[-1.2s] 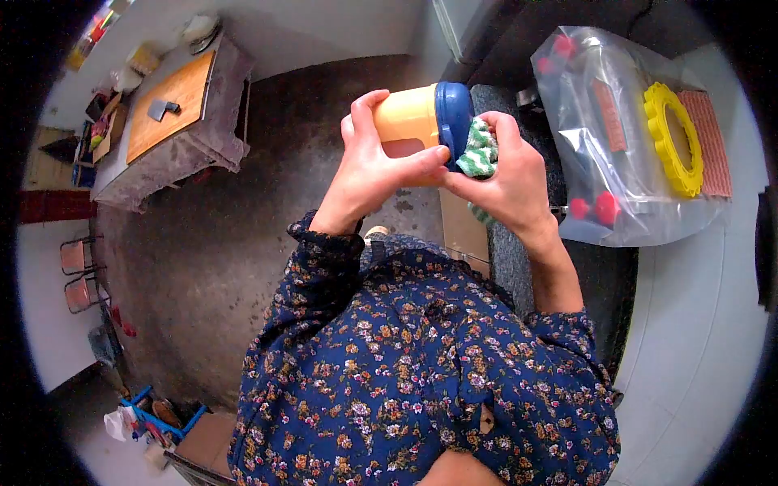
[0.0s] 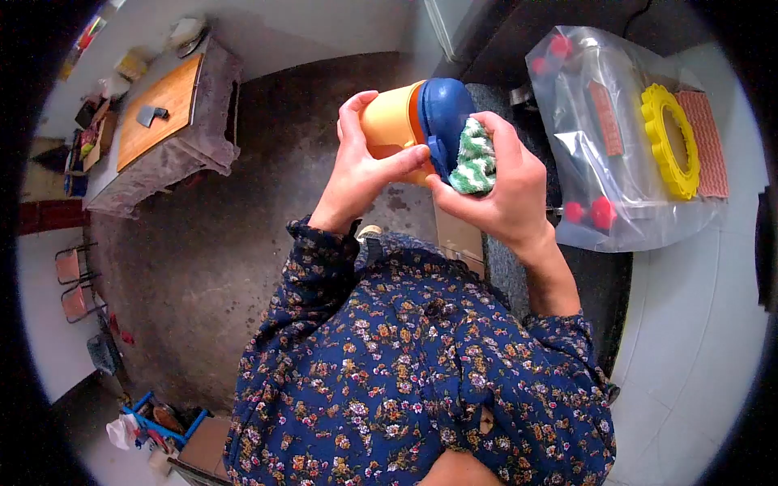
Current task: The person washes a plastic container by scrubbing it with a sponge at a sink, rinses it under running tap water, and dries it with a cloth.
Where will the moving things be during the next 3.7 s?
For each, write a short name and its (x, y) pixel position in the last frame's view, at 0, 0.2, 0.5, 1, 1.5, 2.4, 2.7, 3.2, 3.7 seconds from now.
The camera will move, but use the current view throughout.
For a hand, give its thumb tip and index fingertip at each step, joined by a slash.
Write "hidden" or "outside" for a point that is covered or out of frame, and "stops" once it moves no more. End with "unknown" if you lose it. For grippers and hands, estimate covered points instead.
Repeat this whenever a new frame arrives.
yellow plastic container with blue hinged lid: (416, 129) (414, 128) (424, 135) (356, 79) (339, 57) (344, 111) (333, 128) (333, 125) (355, 126)
green and white striped cloth: (474, 159) (487, 157) (512, 198) (559, 154) (457, 27) (492, 62) (398, 106) (396, 145) (512, 26)
left hand: (427, 153)/(377, 97) (420, 148)/(370, 92) (386, 126)/(376, 95) (353, 86)/(316, 48) (340, 72)/(298, 25) (282, 106)/(323, 84) (279, 130)/(316, 97) (272, 129)/(299, 84) (293, 124)/(333, 93)
right hand: (436, 181)/(481, 117) (449, 177)/(488, 114) (557, 124)/(522, 102) (578, 121)/(580, 112) (488, 22)/outside (530, 45)/(528, 26) (412, 98)/(401, 77) (427, 132)/(437, 132) (618, 51)/(609, 32)

